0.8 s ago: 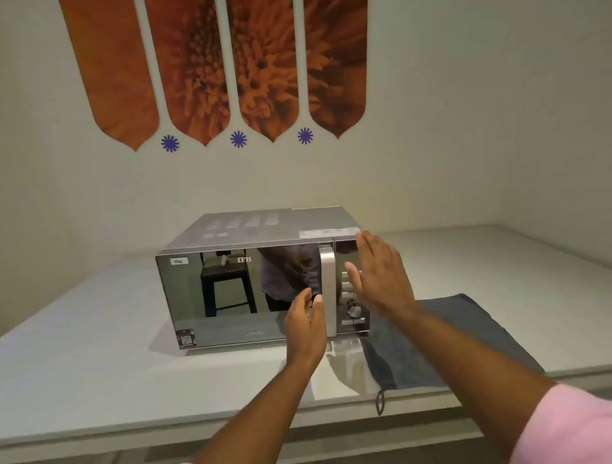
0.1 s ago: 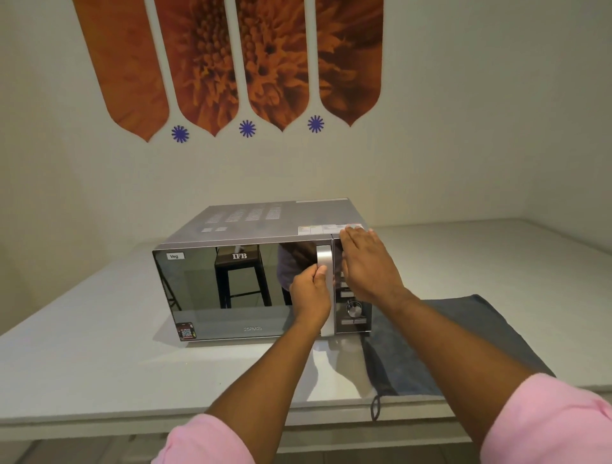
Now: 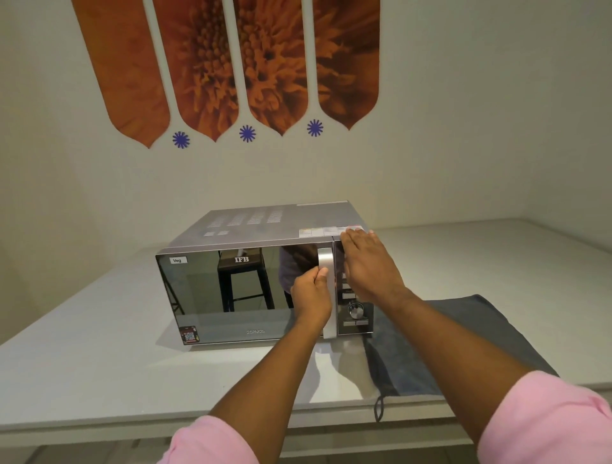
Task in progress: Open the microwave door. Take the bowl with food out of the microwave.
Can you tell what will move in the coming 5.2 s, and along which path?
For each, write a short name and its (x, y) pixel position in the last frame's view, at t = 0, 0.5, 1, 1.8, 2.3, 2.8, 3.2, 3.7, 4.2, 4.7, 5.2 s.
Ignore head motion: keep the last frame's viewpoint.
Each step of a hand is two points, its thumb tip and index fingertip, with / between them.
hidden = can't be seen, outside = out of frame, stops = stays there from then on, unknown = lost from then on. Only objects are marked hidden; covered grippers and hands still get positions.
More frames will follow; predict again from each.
mirrored microwave door: (249, 295) (233, 321) (215, 351) (122, 395) (88, 386) (108, 369) stops
glass bowl of orange food: hidden hidden hidden (264, 285) (264, 285) (264, 285) (264, 285) (261, 285) (265, 292) (309, 317) (407, 332)
left hand: (321, 267)/(331, 281) (278, 266)/(274, 259) (283, 272)/(252, 265) (192, 307)/(146, 311) (209, 312)/(160, 297) (240, 289)/(233, 289) (240, 274)/(247, 276) (245, 273)/(250, 272) (241, 282)/(251, 279) (274, 309)/(290, 308) (373, 322)/(397, 316)
right hand: (345, 257)/(345, 234) (343, 255)/(343, 234) (335, 260)/(345, 234) (334, 262)/(344, 243) (318, 275)/(321, 245) (282, 282)/(287, 278) (277, 264)/(280, 268) (279, 266)/(272, 271) (281, 278)/(276, 283) (325, 309)/(311, 303) (421, 331)/(415, 316)

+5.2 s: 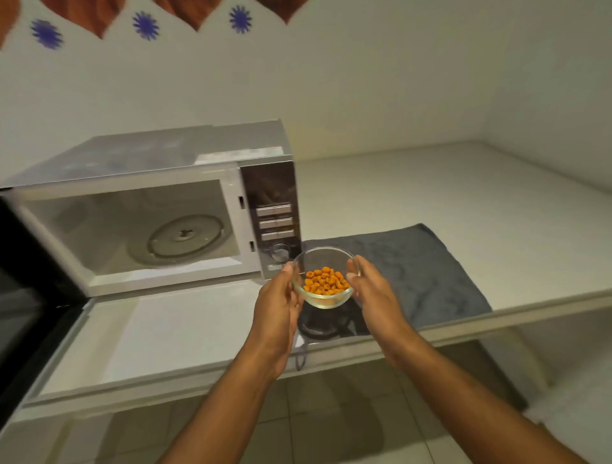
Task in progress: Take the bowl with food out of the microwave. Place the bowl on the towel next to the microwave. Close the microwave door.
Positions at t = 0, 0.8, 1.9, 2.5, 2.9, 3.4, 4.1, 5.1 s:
mirrored microwave door: (21, 311) (21, 311) (21, 311) outside outside outside (107, 266) (121, 248)
glass bowl of orange food: (325, 277) (383, 270) (349, 306) (349, 306) (349, 306) (349, 306) (349, 306) hidden
left hand: (290, 267)/(315, 259) (354, 257)/(378, 264) (89, 149)/(111, 148) outside outside outside (74, 230)/(99, 198) (113, 227)/(119, 186)
right hand: (348, 272)/(343, 255) (403, 269)/(392, 267) (277, 151)/(317, 106) (226, 193)/(242, 166) (234, 199)/(243, 166) (234, 189)/(243, 158) (209, 168)/(247, 186) (231, 165)/(249, 175)

